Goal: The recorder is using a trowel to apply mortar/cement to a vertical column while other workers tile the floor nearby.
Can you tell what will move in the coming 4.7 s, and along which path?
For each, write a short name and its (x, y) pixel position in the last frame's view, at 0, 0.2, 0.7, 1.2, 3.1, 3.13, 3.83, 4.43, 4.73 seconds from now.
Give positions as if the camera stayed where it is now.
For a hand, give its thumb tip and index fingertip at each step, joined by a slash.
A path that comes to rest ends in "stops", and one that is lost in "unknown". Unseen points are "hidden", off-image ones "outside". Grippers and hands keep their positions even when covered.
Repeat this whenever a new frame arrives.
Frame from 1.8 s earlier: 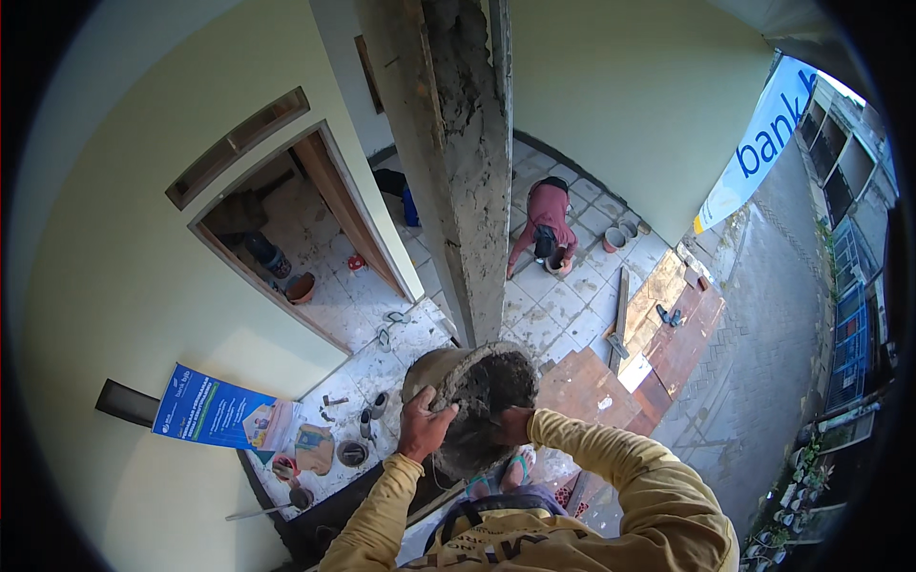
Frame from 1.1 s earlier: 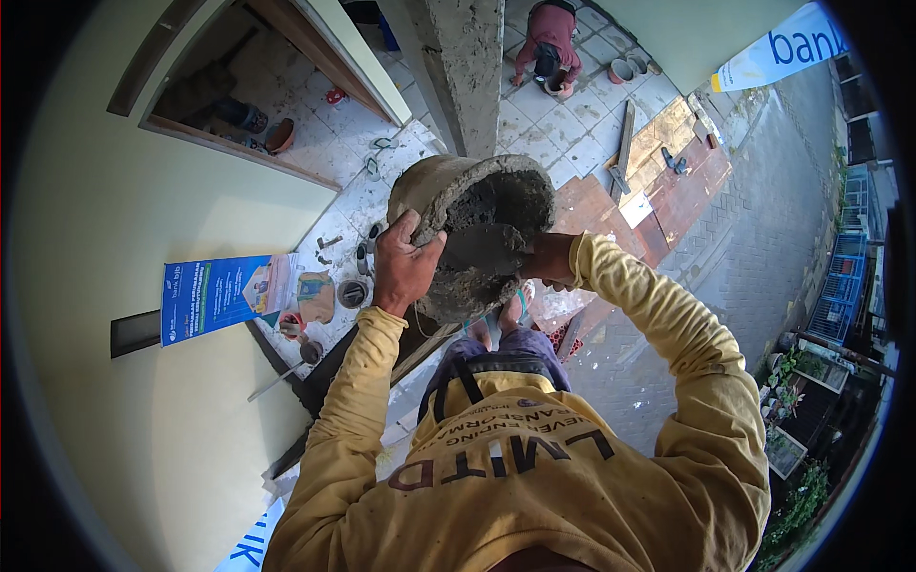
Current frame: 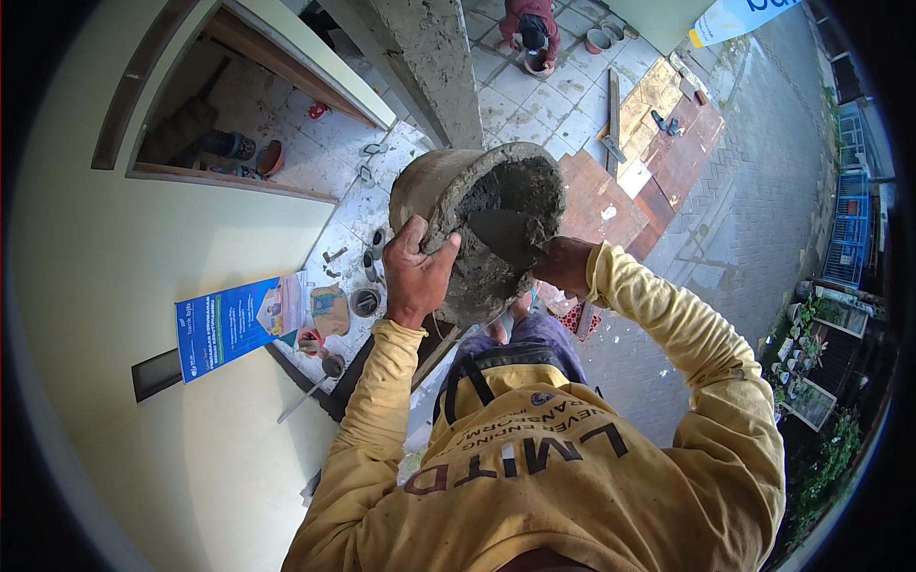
mortar-caked bucket: (477, 230) (482, 234) (468, 225) (460, 230) (415, 294) (416, 291) (442, 250) (443, 240) (412, 245)
wooden-handled trowel: (522, 246) (497, 275) (507, 254) (494, 281) (468, 274) (469, 273) (469, 243) (466, 287) (470, 249)
left hand: (457, 236)/(434, 244) (468, 246)/(448, 251) (441, 233)/(425, 237) (407, 242)/(396, 232) (389, 320)/(375, 311) (392, 315)/(378, 307) (408, 269)/(394, 257) (411, 258)/(398, 254) (363, 277)/(354, 275)
right hand: (547, 286)/(536, 272) (503, 300)/(492, 283) (534, 282)/(538, 269) (510, 297)/(521, 310) (493, 298)/(478, 291) (488, 298)/(476, 291) (504, 277)/(504, 269) (480, 305)/(478, 302) (483, 272)/(474, 275)

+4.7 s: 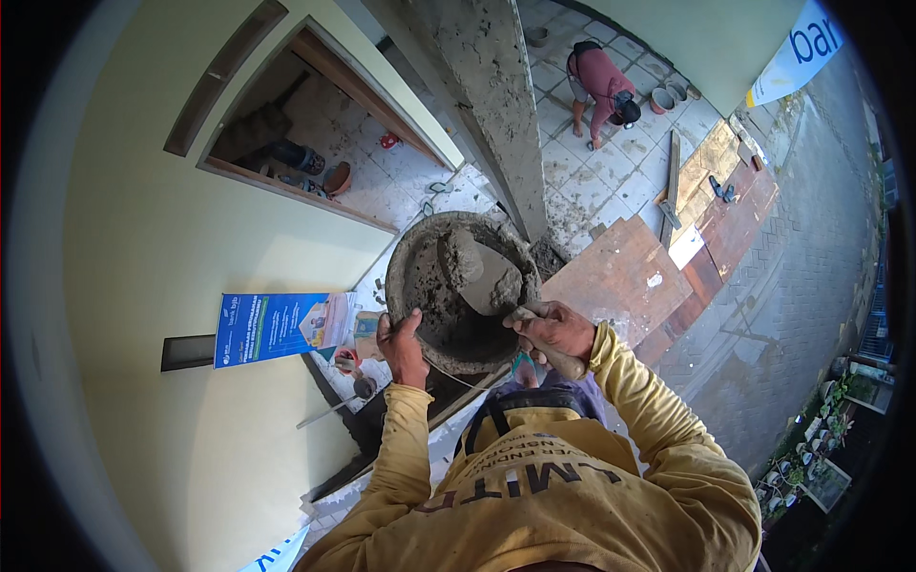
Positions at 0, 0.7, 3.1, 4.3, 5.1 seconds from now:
mortar-caked bucket: (462, 292) (429, 361) (518, 283) (536, 288) (488, 285)
wooden-handled trowel: (512, 305) outside (560, 279) (548, 319) (548, 274)
left hand: (413, 313)/(405, 309) (389, 385)/(394, 379) (494, 282)/(481, 277) (517, 292)/(503, 285) (444, 295)/(436, 289)
right hand: (520, 328)/(512, 329) outside (593, 321)/(571, 305) (564, 343)/(559, 335) (558, 297)/(545, 297)

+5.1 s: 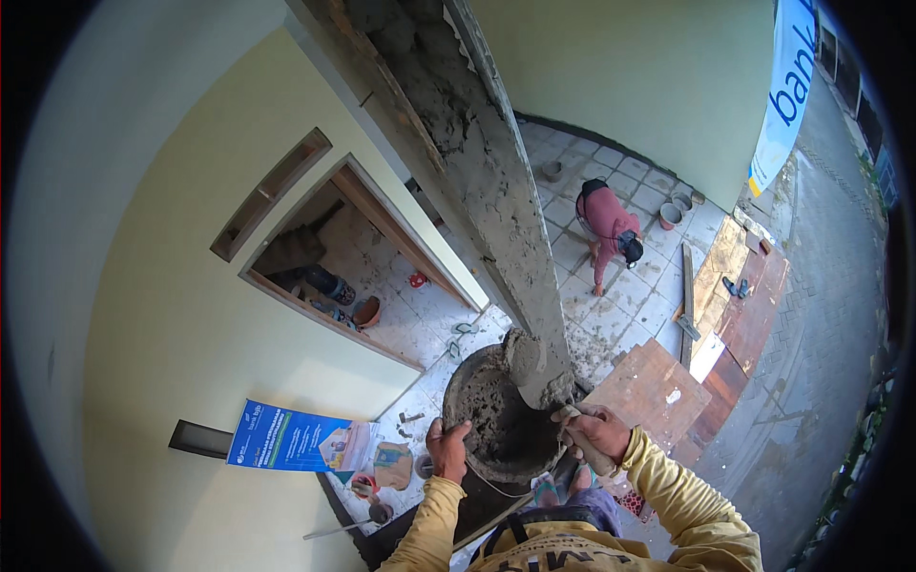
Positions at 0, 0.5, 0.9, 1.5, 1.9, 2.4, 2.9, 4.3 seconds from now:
mortar-caked bucket: (507, 415) (467, 468) (461, 490) (472, 484) (469, 489) (468, 488) (474, 484) (488, 483)
wooden-handled trowel: (558, 400) (546, 210) (510, 118) (419, 137) (374, 84) (331, 69) (426, 125) (429, 86)
left hand: (467, 424)/(460, 418) (433, 479)/(425, 474) (427, 507)/(417, 502) (436, 505)/(427, 499) (435, 507)/(427, 501) (436, 506)/(429, 499) (440, 504)/(431, 497) (451, 502)/(445, 498)
right hand: (567, 419)/(556, 420) (509, 233)/(511, 218) (436, 142)/(469, 139) (422, 143)/(396, 155) (384, 81)/(353, 90) (342, 63)/(319, 82) (412, 152)/(420, 161) (438, 114)/(454, 106)

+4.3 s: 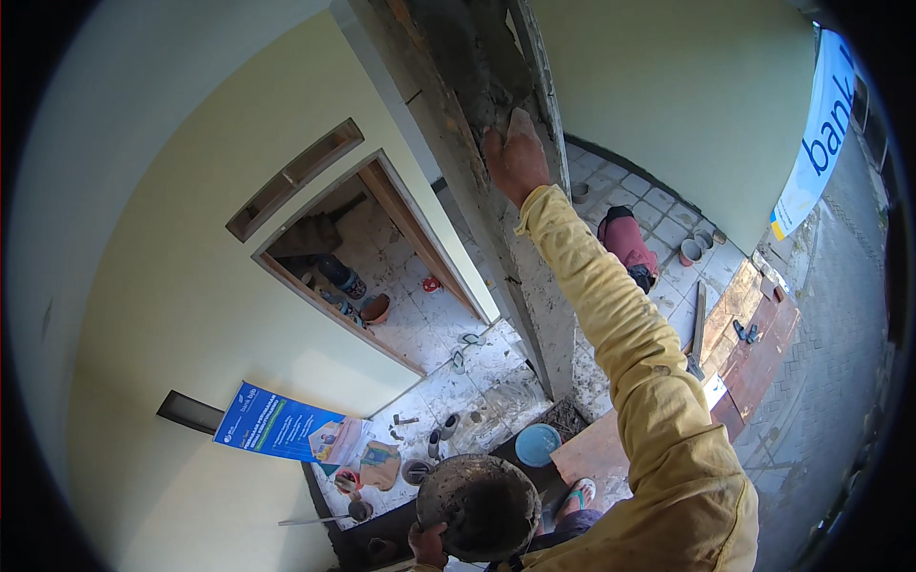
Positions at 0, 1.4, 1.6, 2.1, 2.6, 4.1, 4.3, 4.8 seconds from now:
mortar-caked bucket: (479, 508) (478, 497) (485, 492) (485, 502) (473, 508) (472, 485) (482, 470) (538, 467)
wooden-handled trowel: (484, 97) (491, 95) (498, 93) (504, 112) (426, 58) (478, 381) (536, 470) (552, 447)
left hand: (440, 522)/(434, 518) (442, 510)/(435, 502) (448, 506)/(441, 498) (448, 516)/(438, 504) (437, 520)/(434, 514) (439, 498)/(430, 486) (455, 481)/(445, 468) (509, 467)/(496, 440)
right hand: (490, 130)/(507, 123) (483, 126)/(502, 121) (491, 127)/(510, 118) (510, 112)/(484, 123) (435, 55)/(399, 63) (490, 408)/(496, 414) (545, 491)/(551, 487) (569, 459)/(574, 447)

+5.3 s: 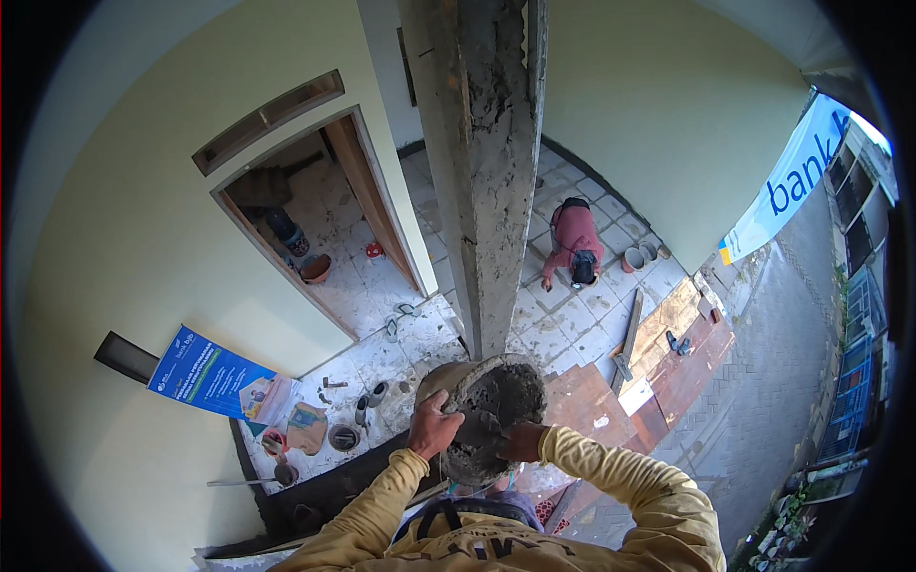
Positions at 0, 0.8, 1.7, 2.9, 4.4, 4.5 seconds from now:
mortar-caked bucket: (481, 418) (500, 414) (506, 401) (505, 383) stops
wooden-handled trowel: (492, 435) (499, 447) (537, 409) (542, 418) (519, 401) (517, 397)
left hand: (459, 414)/(447, 392) (488, 416)/(478, 406) (492, 403)/(476, 400) (475, 395)/(456, 394) (469, 388)/(458, 382) (470, 387)/(459, 382)
right hand: (511, 449)/(513, 447) (494, 455)/(488, 442) (547, 439)/(554, 429) (537, 436)/(540, 454) (518, 449)/(526, 434) (516, 445)/(525, 433)

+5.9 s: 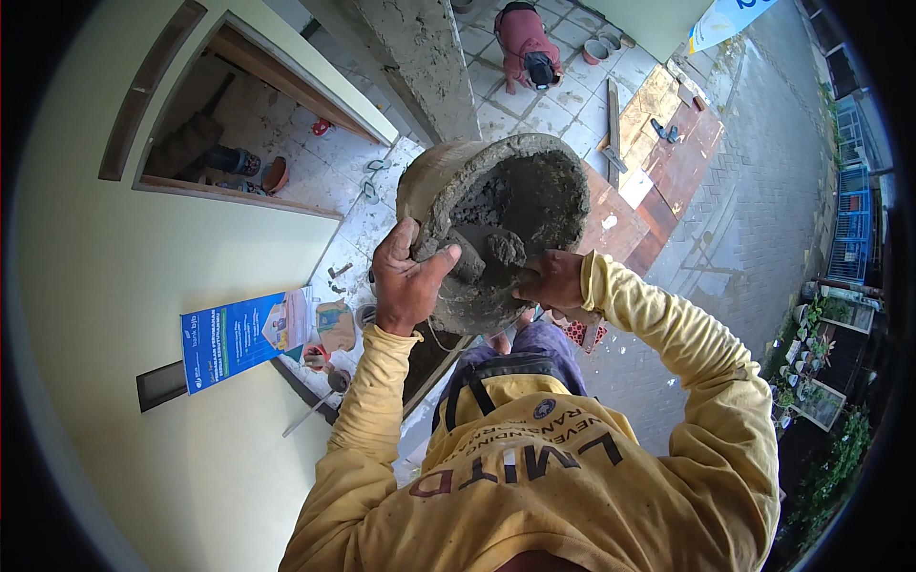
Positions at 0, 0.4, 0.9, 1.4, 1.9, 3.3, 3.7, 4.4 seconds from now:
mortar-caked bucket: (492, 230) (436, 223) (387, 307) (387, 357) (406, 344) (408, 299) (428, 273) (464, 224)
wooden-handled trowel: (504, 260) (480, 266) (446, 79) outside outside (364, 135) (480, 265) (491, 231)
left hand: (452, 249)/(436, 238) (384, 251)/(370, 235) (355, 332)/(342, 324) (361, 387)/(347, 384) (378, 380)/(364, 373) (380, 329)/(367, 318) (421, 287)/(406, 287) (428, 243)/(412, 247)
right hand: (518, 287)/(523, 279) (498, 296)/(501, 302) (413, 113)/(422, 98) (278, 25)/(302, 1) outside (378, 157)/(386, 167) (513, 282)/(502, 278) (509, 252)/(514, 242)

